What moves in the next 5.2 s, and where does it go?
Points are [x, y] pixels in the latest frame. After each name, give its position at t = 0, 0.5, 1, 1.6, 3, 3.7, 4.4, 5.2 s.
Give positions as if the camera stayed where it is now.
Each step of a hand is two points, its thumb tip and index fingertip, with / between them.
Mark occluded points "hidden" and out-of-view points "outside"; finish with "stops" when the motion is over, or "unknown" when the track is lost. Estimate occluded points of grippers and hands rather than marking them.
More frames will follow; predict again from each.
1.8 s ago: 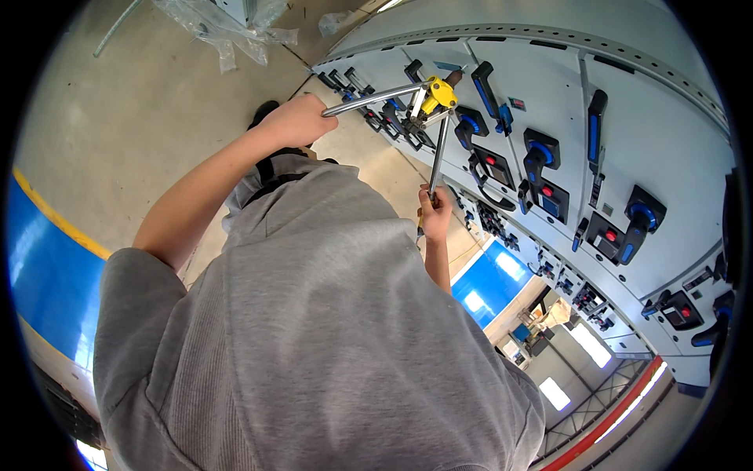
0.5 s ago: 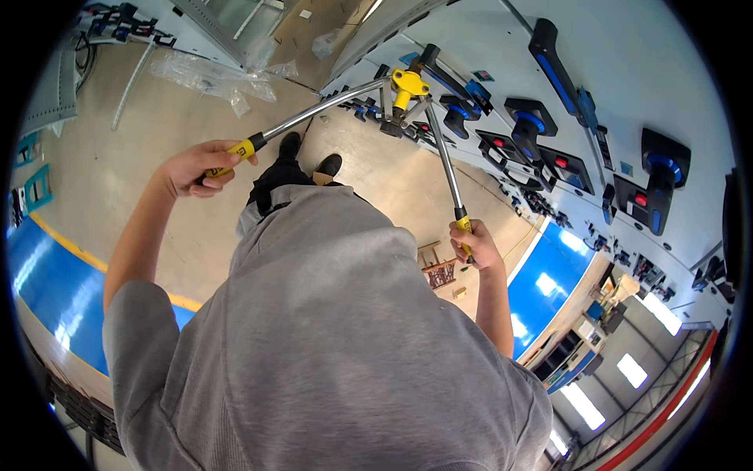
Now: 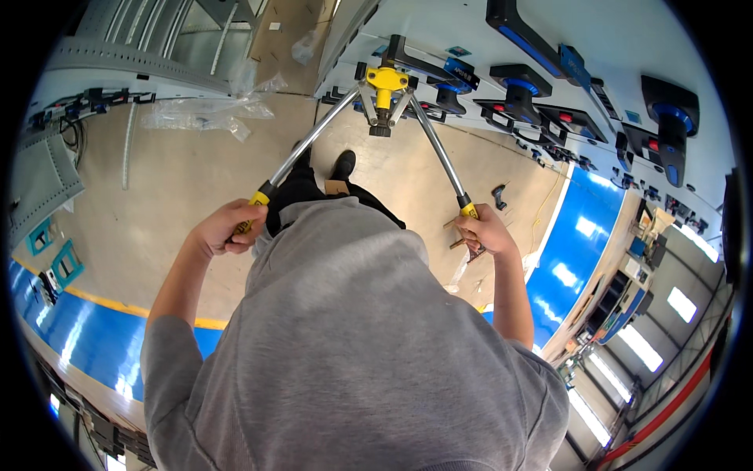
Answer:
yellow long-handled rivet gun: [385, 82] [386, 82] [388, 83] [384, 83] [376, 91] [329, 121] [274, 106] [210, 168]
small cardboard rivet box: [337, 187] [337, 187] [337, 187] [337, 187] [337, 187] [337, 187] [337, 187] [319, 222]
left hand: [264, 208]/[252, 227] [269, 214]/[249, 233] [258, 205]/[255, 238] [335, 220]/[336, 250] [301, 222]/[293, 246] [241, 252]/[230, 257] [224, 258]/[222, 268] [247, 282]/[248, 292]
right hand: [456, 221]/[469, 229] [463, 222]/[472, 235] [462, 198]/[453, 235] [404, 215]/[388, 249] [425, 209]/[407, 241] [418, 233]/[429, 235] [364, 193]/[376, 172] [308, 238]/[311, 236]

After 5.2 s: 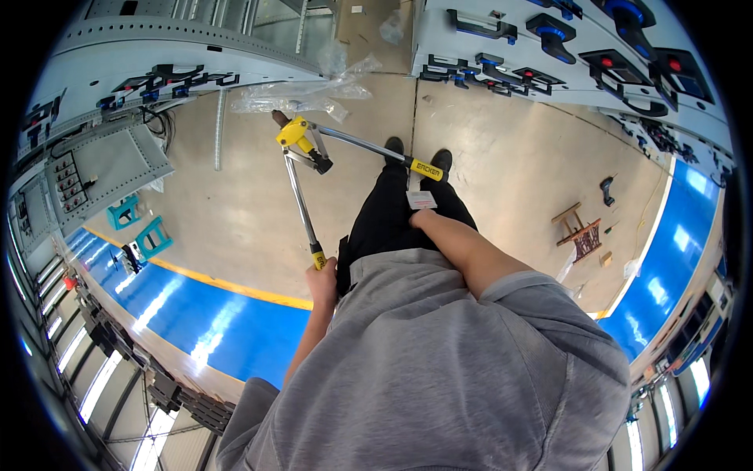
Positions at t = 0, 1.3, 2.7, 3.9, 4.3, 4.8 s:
yellow long-handled rivet gun: [295, 134] [301, 137] [458, 82] [502, 117] [489, 102] [314, 83]
small cardboard rivet box: [421, 203] [417, 202] [427, 204] hidden hidden [425, 186]
silver blind rivet: hidden hidden [528, 98] [554, 78] [409, 36] [289, 37]
left hand: [332, 257]/[332, 269] [331, 257]/[330, 267] [349, 223]/[338, 225] [357, 226]/[348, 227] [359, 224]/[349, 227] [319, 239]/[315, 252]
right hand: [409, 219]/[413, 217] [403, 210]/[406, 200] [540, 109]/[524, 88] [562, 74]/[545, 61] [573, 85]/[540, 66] [436, 195]/[437, 182]

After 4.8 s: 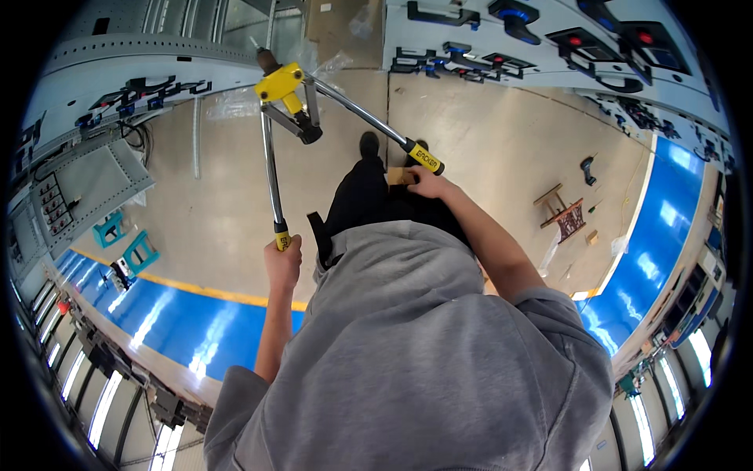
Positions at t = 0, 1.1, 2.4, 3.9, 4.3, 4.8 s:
yellow long-handled rivet gun: [281, 85] [265, 87] [315, 64] [346, 54] [345, 54] [354, 53]
small cardboard rivet box: [400, 177] [386, 175] [395, 157] stops
silver blind rivet: [254, 42] [241, 55] [296, 28] hidden hidden hidden
left hand: [297, 237]/[295, 250] [292, 229]/[286, 240] [300, 212]/[299, 224] [288, 196]/[282, 209] [281, 191]/[274, 204] [280, 189]/[273, 201]
right hand: [411, 185]/[411, 171] [397, 172]/[398, 175] [446, 132]/[443, 132] outside outside outside

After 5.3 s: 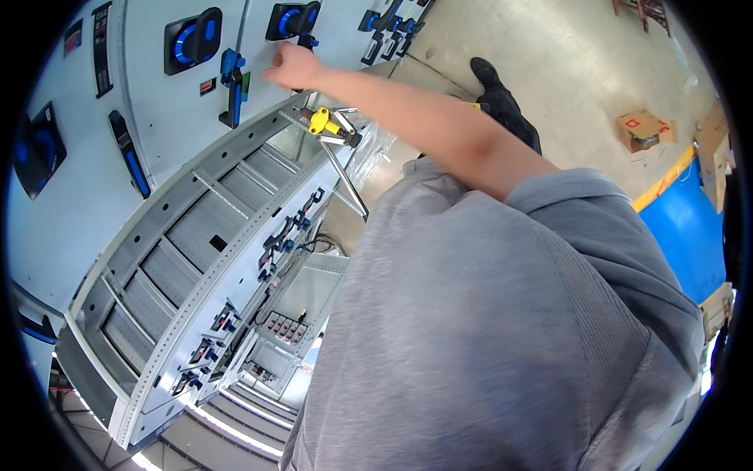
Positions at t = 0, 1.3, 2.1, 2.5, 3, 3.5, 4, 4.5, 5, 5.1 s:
yellow long-handled rivet gun: [322, 122] [286, 92] [260, 102] [246, 105] [272, 92] [280, 85] [273, 87] [266, 91] [288, 77] [293, 73]
left hand: [370, 232]/[373, 240] [372, 212]/[374, 220] [343, 249]/[337, 264] [279, 276]/[290, 275] [311, 225]/[317, 232] [321, 202]/[323, 217] [345, 203]/[349, 224] [350, 201]/[360, 227] [410, 166]/[417, 193] [409, 171]/[415, 196]
right hand: [269, 71]/[285, 67] [443, 101]/[466, 100] [440, 111]/[402, 77] [434, 85]/[379, 60] [460, 9]/[447, 7] outside outside [429, 56]/[475, 99] [418, 162]/[435, 186] [429, 145]/[451, 171]

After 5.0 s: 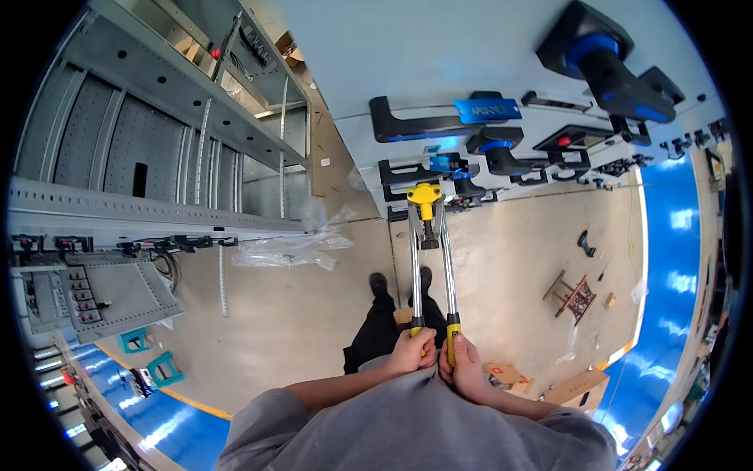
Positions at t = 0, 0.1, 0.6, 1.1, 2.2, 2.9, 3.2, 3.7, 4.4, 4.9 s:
yellow long-handled rivet gun: [425, 197] [426, 197] [428, 194] [424, 195] [455, 226] [546, 208] [562, 227] [430, 242] [342, 249] [335, 266]
left hand: [433, 329]/[423, 347] [425, 329]/[414, 347] [339, 292]/[313, 295] [378, 311]/[368, 339] [375, 332]/[356, 343] [448, 240]/[430, 239] [451, 270]/[436, 273] [376, 327]/[364, 338] [350, 346]/[346, 357] [340, 351]/[338, 364]
right hand: [459, 334]/[444, 351] [466, 328]/[454, 348] [544, 234]/[551, 245] [495, 307]/[487, 335] [504, 347]/[515, 346] unknown

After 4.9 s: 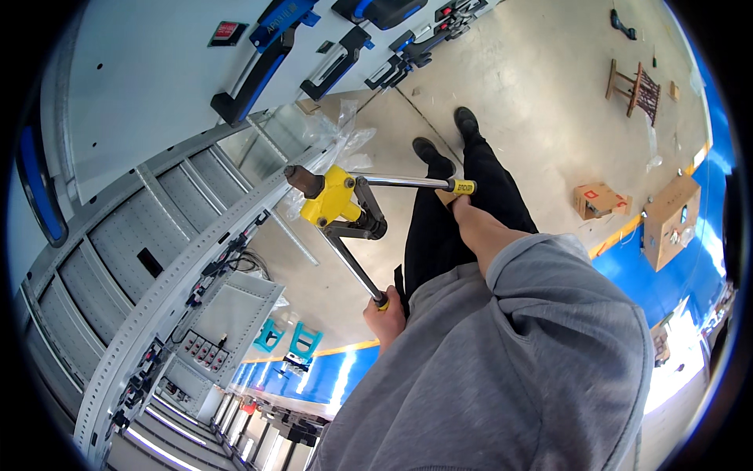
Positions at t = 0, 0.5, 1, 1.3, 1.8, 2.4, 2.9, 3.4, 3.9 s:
yellow long-handled rivet gun: [333, 198] [327, 202] [339, 169] [347, 153] [364, 73] [401, 87] [416, 94] [437, 92] [379, 104]
left hand: [389, 286]/[395, 300] [387, 289]/[391, 303] [391, 273]/[395, 287] [387, 270]/[389, 282] [393, 250]/[392, 256] [391, 265]/[387, 269] [391, 268]/[386, 270] [391, 269]/[384, 265] [386, 265]/[382, 268]
right hand: [458, 209]/[458, 200] [450, 209]/[453, 202] [447, 219]/[455, 215] [480, 204]/[486, 201] [593, 71]/[572, 57] unknown

